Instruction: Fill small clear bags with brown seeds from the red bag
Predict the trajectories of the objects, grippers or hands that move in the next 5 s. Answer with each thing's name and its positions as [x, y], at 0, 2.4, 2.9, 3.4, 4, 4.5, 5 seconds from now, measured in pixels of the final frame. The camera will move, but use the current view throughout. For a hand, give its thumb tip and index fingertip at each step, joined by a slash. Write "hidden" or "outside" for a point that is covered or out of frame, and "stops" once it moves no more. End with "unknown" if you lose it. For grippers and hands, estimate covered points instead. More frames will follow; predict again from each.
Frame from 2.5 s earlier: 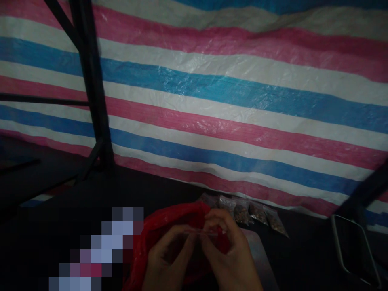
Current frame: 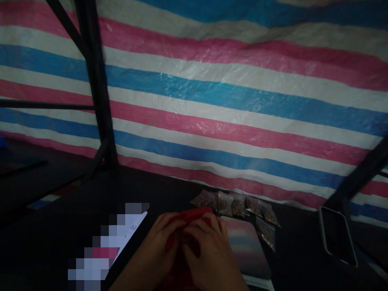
red plastic bag of seeds: [184, 242] [177, 238] stops
small clear zip bag: [266, 234] [266, 234] [266, 234] [249, 229] [218, 219] [212, 218] [216, 224]
left hand: [177, 232]/[189, 224] [232, 190]/[226, 179] unknown
right hand: [189, 242]/[177, 235] [231, 191]/[218, 179] [287, 209]/[279, 206] unknown

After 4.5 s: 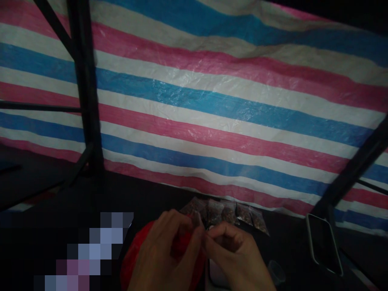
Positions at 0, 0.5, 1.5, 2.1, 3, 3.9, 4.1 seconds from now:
red plastic bag of seeds: [159, 255] [159, 255] [167, 264] [167, 263] [170, 262] [178, 259] [178, 259]
small clear zip bag: [199, 230] [203, 238] [177, 232] [176, 237] [176, 239] [265, 250] [265, 250]
left hand: [198, 225]/[194, 231] [198, 228]/[192, 248] [169, 225]/[177, 222] [165, 222]/[178, 223] [166, 223]/[177, 224] [159, 217]/[157, 213] [159, 214]/[159, 213]
right hand: [198, 233]/[201, 244] [206, 222]/[207, 232] [177, 234]/[176, 216] [188, 230]/[179, 223] [190, 230]/[183, 221] [283, 239]/[286, 237] [259, 219]/[263, 216]

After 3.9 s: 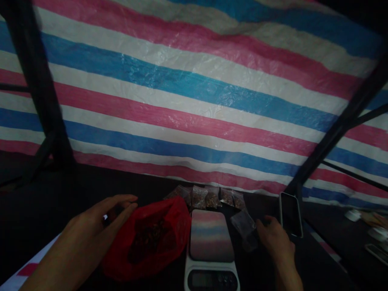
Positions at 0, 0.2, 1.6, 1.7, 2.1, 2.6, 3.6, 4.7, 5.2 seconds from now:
red plastic bag of seeds: [149, 241] [149, 241] [149, 241] [149, 241] [149, 241] [136, 236] [137, 243] [123, 241] [123, 241]
small clear zip bag: [239, 200] [239, 202] [166, 218] [158, 215] [164, 205] [159, 215] [169, 208] hidden hidden
small clear zip bag: [227, 196] [227, 196] [227, 196] [227, 196] [227, 196] [227, 196] [227, 196] [226, 198] [180, 222]
left hand: [132, 206]/[133, 203] [133, 203]/[135, 202] [161, 214]/[158, 226] [158, 209]/[156, 223] [146, 201]/[150, 208] [129, 216]/[132, 206] [126, 210]/[130, 205] [125, 202]/[116, 190] [153, 198]/[153, 198]
right hand: [257, 216]/[260, 214] [238, 201]/[242, 198] [172, 216]/[175, 231] [175, 209]/[174, 226] [169, 202]/[177, 195] [164, 218]/[166, 196] [178, 204]/[185, 190] [227, 198]/[224, 198] [195, 219]/[191, 219]

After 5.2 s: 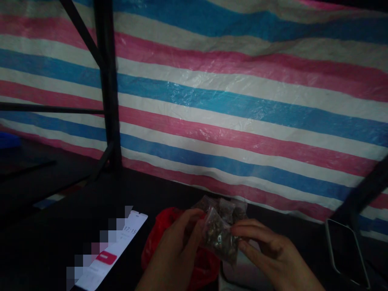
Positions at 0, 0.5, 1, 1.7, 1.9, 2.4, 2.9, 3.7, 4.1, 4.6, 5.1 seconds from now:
red plastic bag of seeds: [176, 247] [176, 247] [176, 247] [179, 251] [177, 252] [179, 252] [184, 248] [186, 252] stops
small clear zip bag: [219, 235] [213, 228] [206, 220] [192, 232] [191, 230] [193, 229] [277, 229] hidden hidden hidden hidden
small clear zip bag: [240, 212] [240, 212] [240, 212] [240, 212] [240, 212] [240, 212] [240, 212] [240, 213] [244, 229] [209, 228] [203, 230]
left hand: [194, 207]/[191, 206] [219, 231]/[217, 237] [205, 212]/[202, 226] [172, 224]/[174, 219] [173, 218]/[178, 215] [169, 215]/[174, 210] [163, 217]/[167, 209] [175, 211]/[172, 198] [198, 213]/[199, 207] [215, 233]/[210, 247] [203, 218]/[193, 238]
right hand: [236, 235]/[230, 234] [211, 225]/[210, 236] [215, 222]/[212, 228] [198, 227]/[195, 212] [197, 227]/[190, 213] [200, 224]/[194, 209] [286, 227]/[288, 226] [244, 213]/[243, 213] [251, 220]/[247, 223] [218, 224]/[212, 232] [205, 225]/[205, 240]

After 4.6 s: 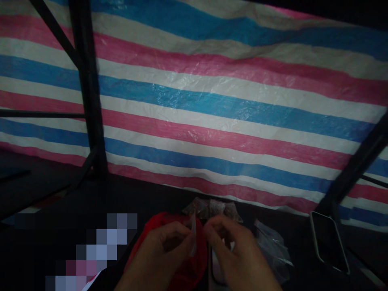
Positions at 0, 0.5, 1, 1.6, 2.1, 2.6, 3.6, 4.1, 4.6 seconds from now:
small clear zip bag: [194, 230] [189, 233] [195, 223] [181, 231] [182, 230] [268, 237] hidden hidden hidden
small clear zip bag: [232, 213] [232, 213] [232, 213] [232, 213] [232, 213] [232, 213] [219, 240] [186, 227] [188, 231]
left hand: [201, 235]/[197, 250] [189, 221]/[179, 242] [163, 207]/[157, 208] [159, 221]/[143, 198] [159, 223]/[145, 201] [155, 217]/[141, 200] [203, 232]/[209, 248] [194, 221]/[181, 246] [192, 222]/[175, 247]
right hand: [205, 225]/[200, 234] [192, 228]/[192, 244] [194, 221]/[195, 214] [186, 229]/[181, 218] [190, 221]/[188, 214] [281, 227]/[286, 224] [230, 223]/[234, 228] [184, 244]/[179, 240] [194, 223]/[197, 235]

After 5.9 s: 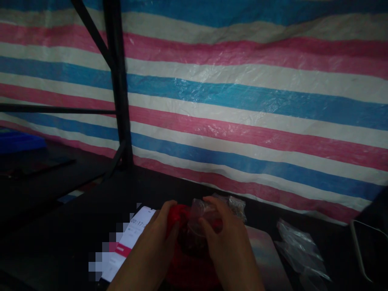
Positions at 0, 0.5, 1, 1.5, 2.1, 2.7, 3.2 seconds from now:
red plastic bag of seeds: [191, 251] [196, 242] [200, 239] stops
small clear zip bag: [202, 216] [260, 213] [287, 233] hidden hidden hidden hidden
small clear zip bag: [237, 208] [237, 208] [237, 208] [238, 207] [229, 218] [222, 218] [216, 221]
left hand: [178, 214]/[182, 209] [177, 215]/[175, 205] [180, 212]/[174, 203] [188, 216]/[184, 198] [224, 219]/[224, 225] [227, 219]/[218, 226] [221, 221]/[212, 232]
right hand: [204, 219]/[200, 198] [271, 205]/[274, 201] [300, 237]/[292, 231] [242, 207]/[241, 210] [235, 221]/[225, 222] [214, 213]/[209, 225] [211, 216]/[208, 225]

